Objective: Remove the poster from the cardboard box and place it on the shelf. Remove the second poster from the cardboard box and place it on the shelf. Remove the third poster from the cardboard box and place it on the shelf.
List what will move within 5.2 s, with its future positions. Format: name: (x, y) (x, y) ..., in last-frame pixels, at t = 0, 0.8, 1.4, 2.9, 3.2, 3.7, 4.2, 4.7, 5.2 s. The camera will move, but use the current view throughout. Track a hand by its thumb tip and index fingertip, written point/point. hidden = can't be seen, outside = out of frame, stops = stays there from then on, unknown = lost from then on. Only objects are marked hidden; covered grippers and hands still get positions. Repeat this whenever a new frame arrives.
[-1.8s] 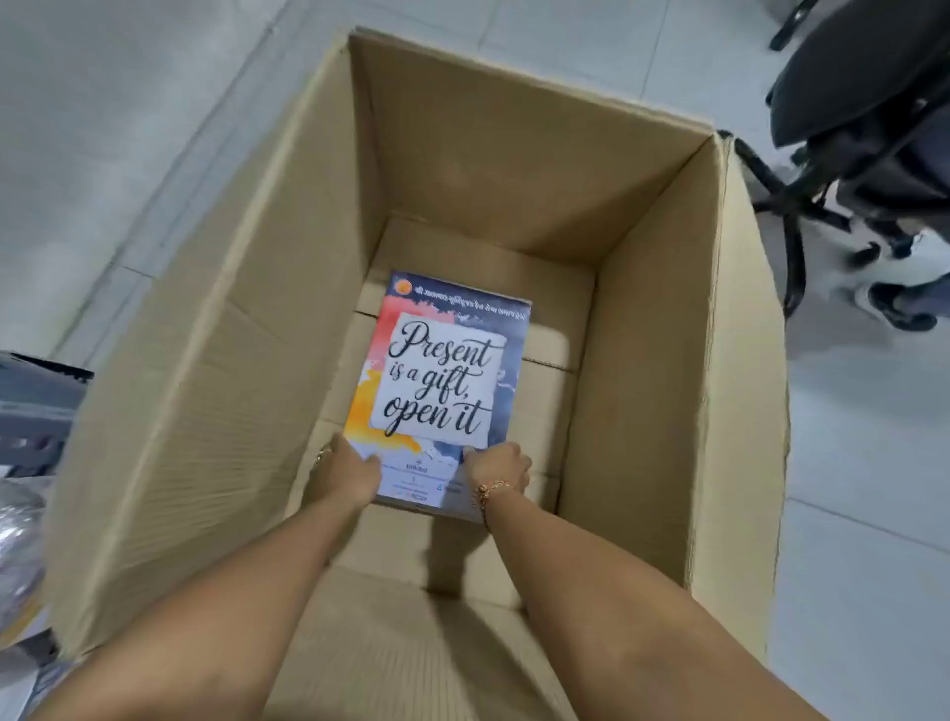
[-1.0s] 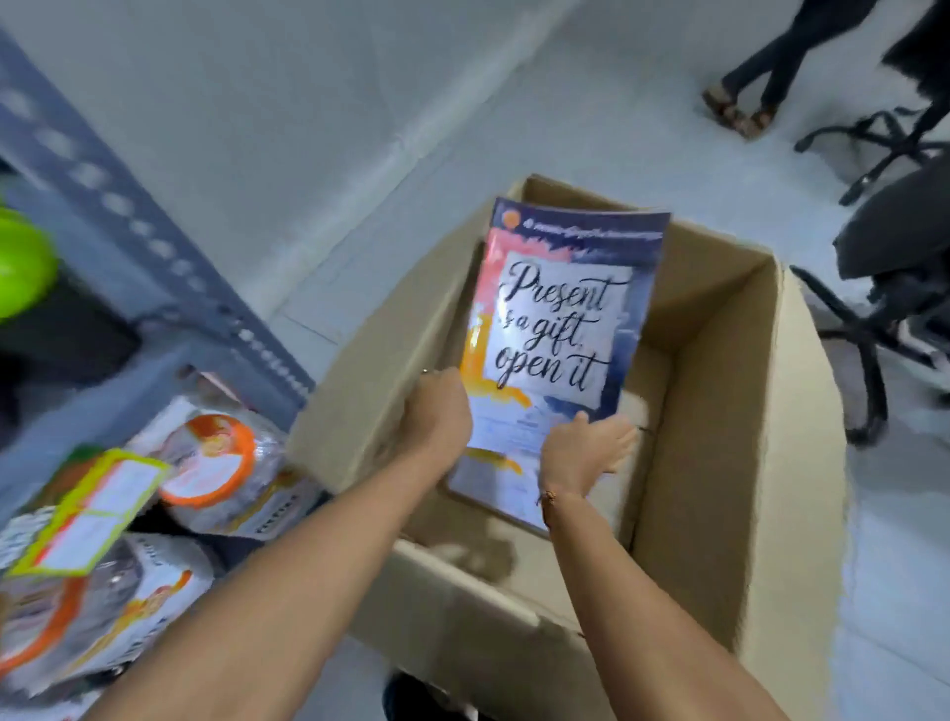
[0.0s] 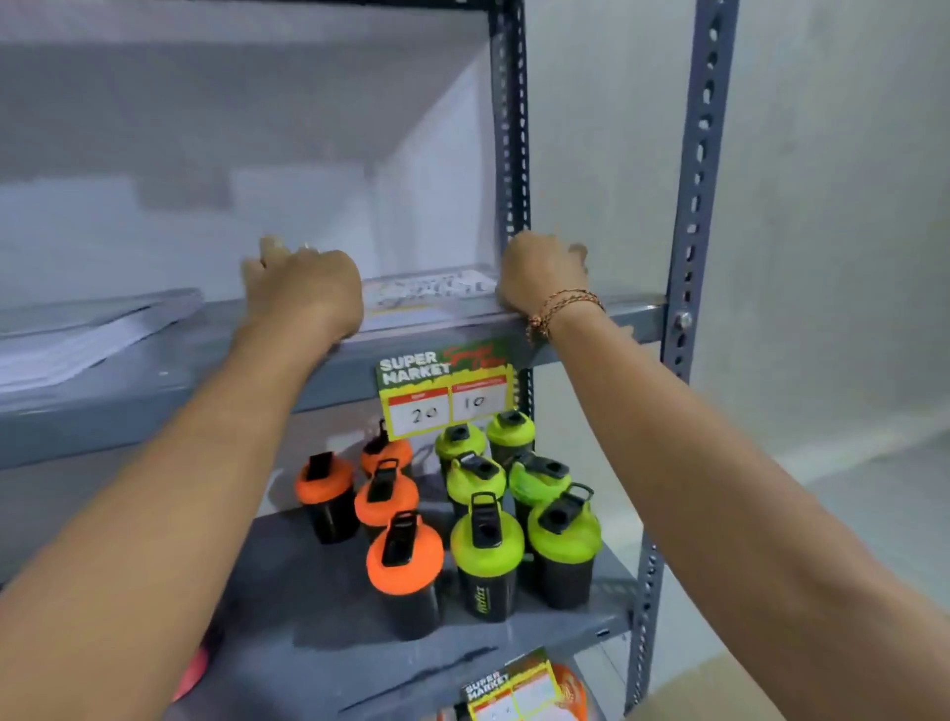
"Present is a gift, open it" poster: (427, 293) hidden hidden hidden hidden hidden hidden (424, 331) (424, 331)
"Present is a gift, open it" poster: hidden outside outside hidden hidden hidden hidden (424, 319) (424, 319)
"If you can't find a way, make one" sunset poster: hidden hidden outside outside outside outside (901, 513) (423, 184) (433, 308)
left hand: (334, 308)/(332, 297) outside outside outside outside outside (693, 614)/(669, 554) (343, 261)/(317, 284) (548, 321)/(553, 326)
right hand: (525, 269)/(517, 268) outside outside outside outside outside (935, 691)/outside (534, 241)/(536, 235) (700, 319)/(686, 307)

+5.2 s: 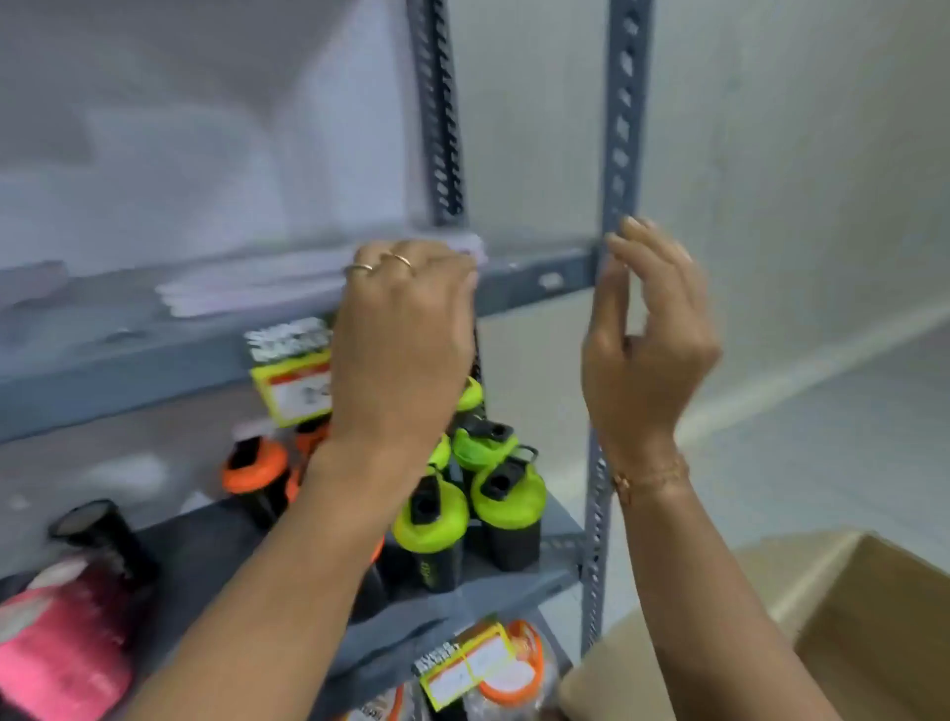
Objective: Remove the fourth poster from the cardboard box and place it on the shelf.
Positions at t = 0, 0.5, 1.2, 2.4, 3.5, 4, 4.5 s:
"If you can't find a way, make one" sunset poster: outside outside outside outside (284, 201) stops
left hand: (456, 274)/(464, 279) outside outside (236, 181)/(184, 105) (249, 259)/(228, 254) (244, 263)/(227, 255) (238, 268)/(213, 258)
right hand: (629, 261)/(614, 248) outside outside (503, 139)/(531, 100) (399, 236)/(411, 228) (410, 238)/(440, 247) (421, 235)/(433, 226)

